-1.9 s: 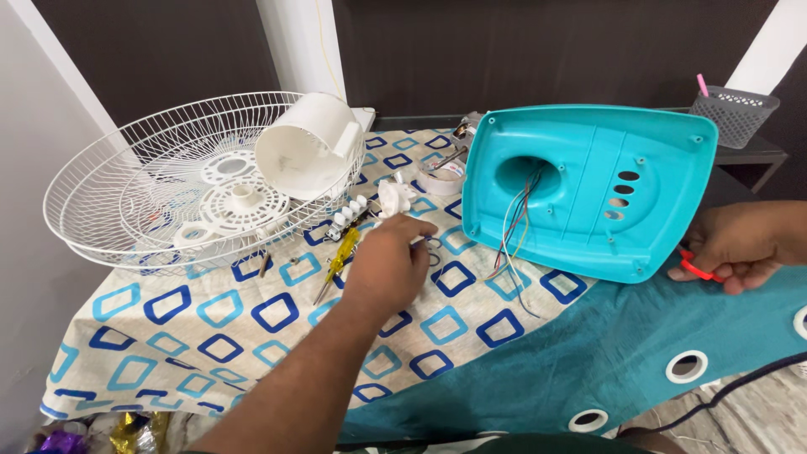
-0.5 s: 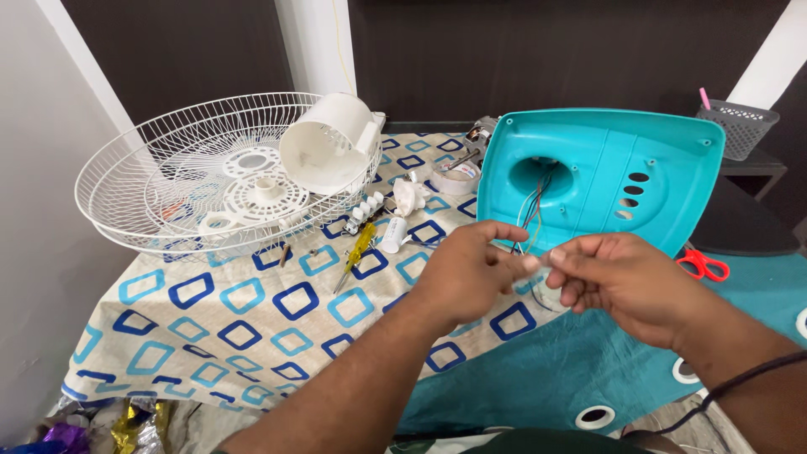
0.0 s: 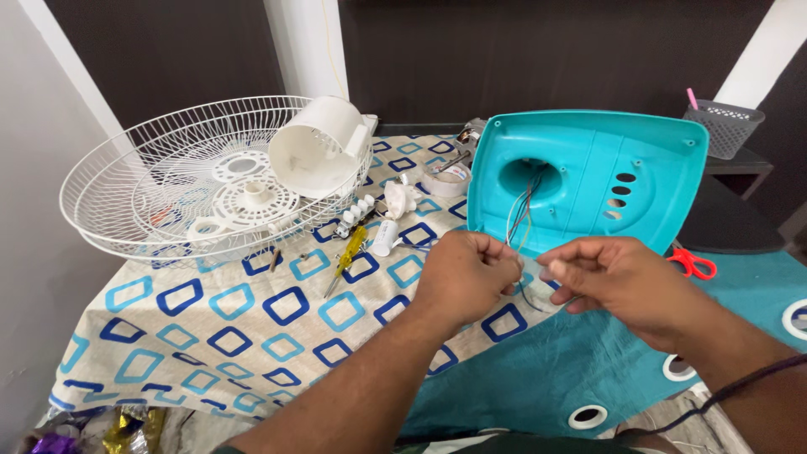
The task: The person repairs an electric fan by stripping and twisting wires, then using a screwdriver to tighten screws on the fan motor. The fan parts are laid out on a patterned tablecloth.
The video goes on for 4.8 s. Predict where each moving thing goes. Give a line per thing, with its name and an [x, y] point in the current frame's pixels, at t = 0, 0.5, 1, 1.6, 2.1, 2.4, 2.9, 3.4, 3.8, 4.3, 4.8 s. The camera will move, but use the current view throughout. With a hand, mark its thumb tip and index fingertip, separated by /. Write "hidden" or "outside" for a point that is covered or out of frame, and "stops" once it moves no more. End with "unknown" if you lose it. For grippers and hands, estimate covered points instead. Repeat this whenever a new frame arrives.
strip of clear tape: [535, 267] [589, 246] [590, 235] [543, 232] [517, 230] stops
bundle of coloured wires: [517, 223] [518, 202] [518, 200] [513, 204] [515, 210] [512, 212] [512, 216] [516, 217] [522, 211] [520, 216] [518, 219]
left hand: [517, 267]/[513, 272] [532, 212]/[502, 191] [516, 207]/[503, 198] [511, 203]/[502, 211] [511, 214]/[513, 223] [509, 217]/[511, 228] [509, 222]/[508, 220] [509, 226]/[511, 219] [508, 225]/[509, 219] [506, 228]/[514, 220] [511, 225]/[511, 232]
right hand: [553, 263]/[541, 268] [589, 243]/[580, 250] [592, 231]/[588, 246] [545, 232]/[537, 238] [524, 233]/[519, 235] [517, 225]/[510, 228] [519, 224]/[512, 225] [523, 226]/[514, 229] [522, 217]/[519, 228] [521, 223]/[515, 228] [522, 228]/[514, 231]

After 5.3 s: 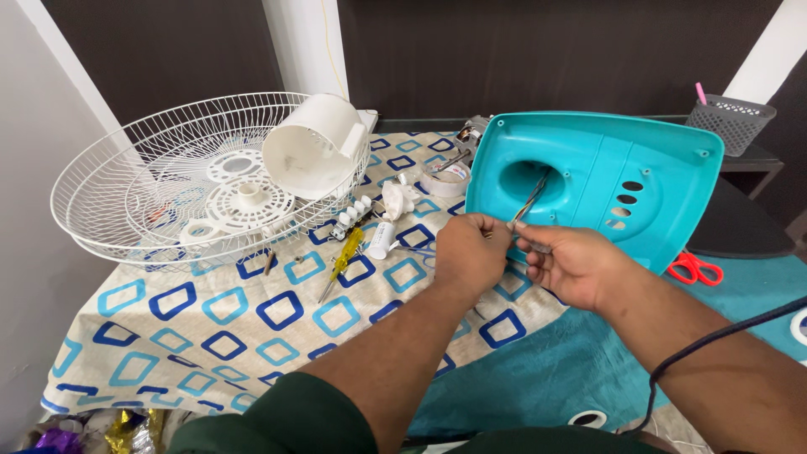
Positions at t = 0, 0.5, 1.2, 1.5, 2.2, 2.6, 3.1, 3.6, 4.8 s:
bundle of coloured wires: [518, 218] [516, 218] [525, 217] [522, 215] [534, 213] [535, 217] [521, 212] stops
left hand: [508, 223]/[506, 237] [504, 225]/[504, 231] [508, 232]/[508, 233] [507, 233]/[507, 236] [511, 234]/[510, 239] [520, 236]/[512, 244] [511, 224]/[513, 241] [515, 227]/[511, 238] [507, 228]/[508, 240]
right hand: [523, 226]/[517, 232] [525, 229]/[522, 235] [525, 223]/[525, 232] [527, 222]/[519, 231] [520, 222]/[528, 235] [521, 220]/[532, 232] [537, 210]/[517, 214] [527, 225]/[521, 233] [523, 222]/[521, 238]

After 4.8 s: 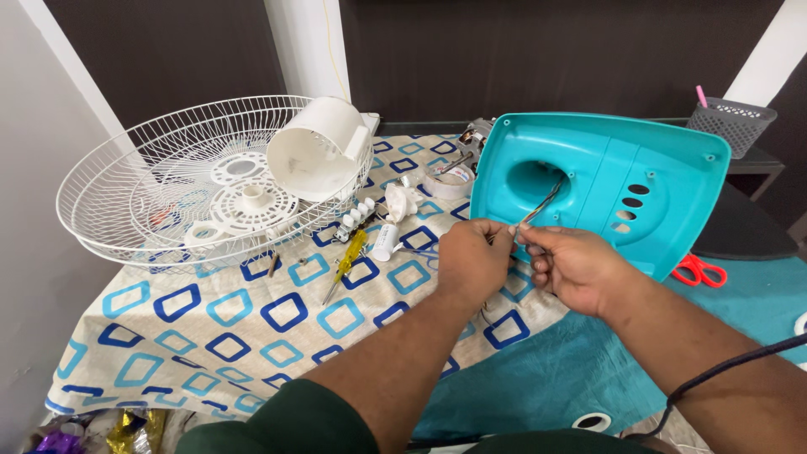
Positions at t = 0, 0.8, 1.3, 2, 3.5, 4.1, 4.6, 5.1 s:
bundle of coloured wires: [528, 218] [525, 221] [533, 217] [541, 215] [543, 217] [544, 223] [540, 221] [537, 220]
left hand: [511, 230]/[512, 243] [505, 232]/[511, 234] [510, 233]/[517, 235] [514, 236]/[518, 239] [517, 241]/[517, 243] stops
right hand: [526, 225]/[524, 240] [536, 237]/[516, 239] [529, 224]/[523, 237] [523, 220]/[529, 236] [526, 218]/[528, 232] [529, 226]/[516, 226] [535, 226]/[526, 242] [527, 227]/[530, 249]

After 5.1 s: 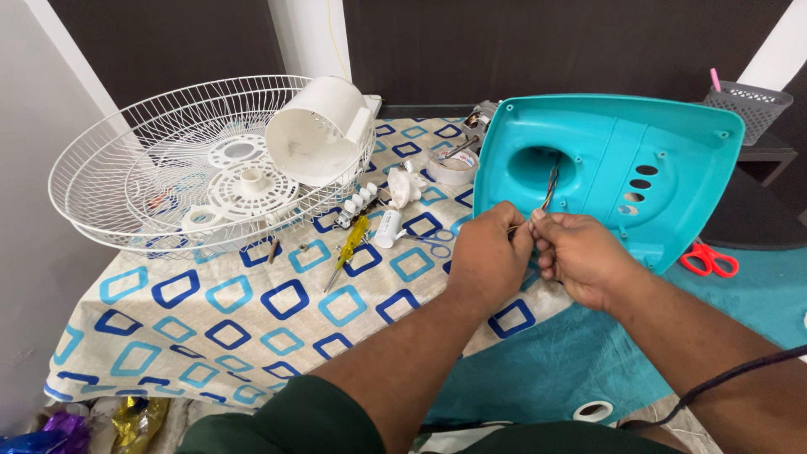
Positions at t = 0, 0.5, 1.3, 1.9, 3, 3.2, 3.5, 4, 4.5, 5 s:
teal plastic fan base: [605, 177] [605, 177] [605, 177] [605, 177] [605, 177] [605, 177] [605, 177] [605, 177] [608, 181] [712, 181]
bundle of coloured wires: [545, 207] [549, 204] [541, 210] [548, 208] [551, 201] [548, 202] [548, 205] [533, 204] [529, 211] [610, 260]
left hand: [530, 226]/[521, 233] [524, 221]/[524, 228] [519, 223]/[523, 232] [527, 225]/[519, 232] [521, 214]/[514, 243] [527, 218]/[520, 240] [532, 226]/[523, 241] [516, 205]/[506, 211] [506, 195]/[479, 167] [608, 207]/[569, 185]
right hand: [534, 214]/[536, 236] [540, 210]/[536, 231] [541, 224]/[532, 231] [533, 213]/[532, 230] [541, 208]/[526, 215] [541, 207]/[529, 221] [537, 208]/[533, 222] [570, 203]/[559, 222] [688, 189]/[678, 187] outside/[766, 179]

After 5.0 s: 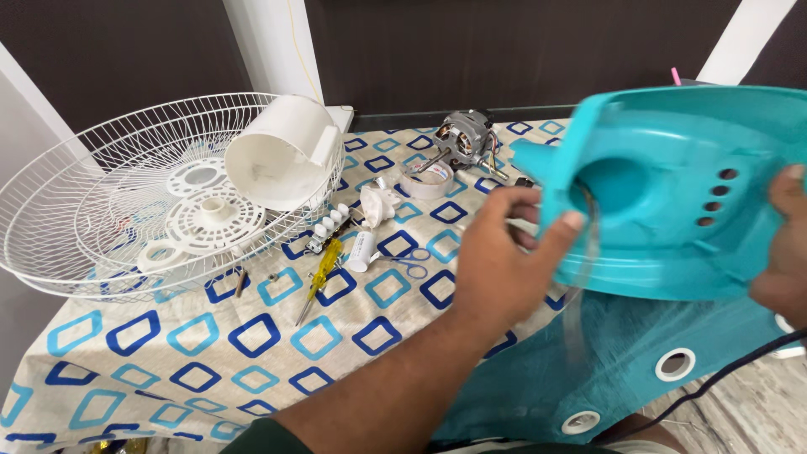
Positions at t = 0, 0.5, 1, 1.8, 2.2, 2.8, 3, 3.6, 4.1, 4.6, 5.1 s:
teal plastic fan base: [675, 192] [760, 197] [747, 256] [691, 225] [693, 158] [685, 150] [682, 149] [624, 210] [605, 204] [581, 184] [631, 159]
bundle of coloured wires: [584, 271] [787, 371] [783, 381] [776, 398] [805, 350] [756, 330] [740, 323] [695, 304] [649, 306] [642, 270] hidden
left hand: [577, 224]/[538, 201] [546, 208]/[541, 219] [471, 191]/[496, 213] [437, 198]/[467, 212] [438, 184]/[459, 188] [425, 212]/[450, 208] [421, 205]/[450, 204] [457, 184]/[536, 229] [481, 184]/[514, 202] [468, 183]/[491, 190] [510, 163]/[516, 183]
right hand: [762, 171]/[724, 182] [782, 186]/[736, 194] [766, 194]/[720, 200] [745, 210]/[692, 217] [724, 216]/[666, 231] [747, 218]/[675, 230] [730, 222]/[672, 229] [738, 200]/[679, 208] [762, 190]/[714, 197] [663, 228]/[634, 214] [620, 230]/[617, 249]

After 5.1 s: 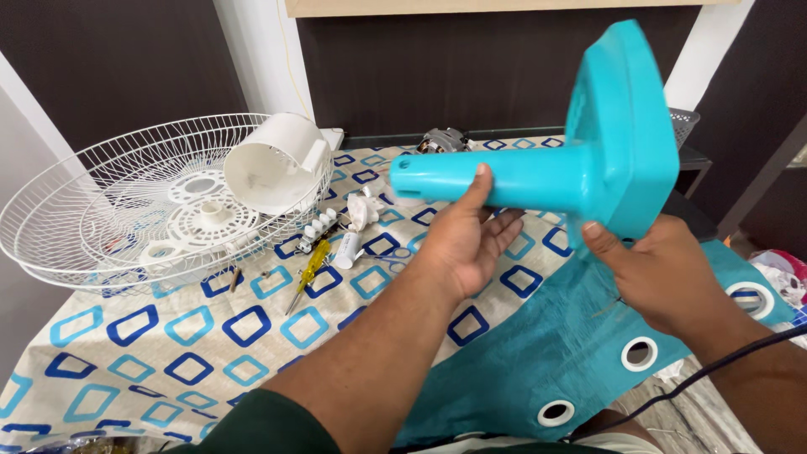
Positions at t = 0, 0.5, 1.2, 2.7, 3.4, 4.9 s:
teal plastic fan base: [590, 164] [662, 136] [627, 148] [473, 160] stops
red-handled scissors: [623, 256] [623, 256] [623, 256] [594, 242] [326, 264] [279, 271]
small blue scissors: [388, 259] hidden hidden [375, 275] [352, 276] [364, 257]
left hand: [485, 168]/[494, 189] [425, 243]/[415, 220] [429, 254]/[415, 242] [371, 276]/[369, 271] [320, 275]/[332, 265] [368, 259]/[381, 265]
right hand: [583, 227]/[584, 246] [651, 173]/[666, 182] [627, 205]/[661, 172] [604, 244]/[607, 248] [370, 283]/[362, 234] [378, 272]/[382, 268]

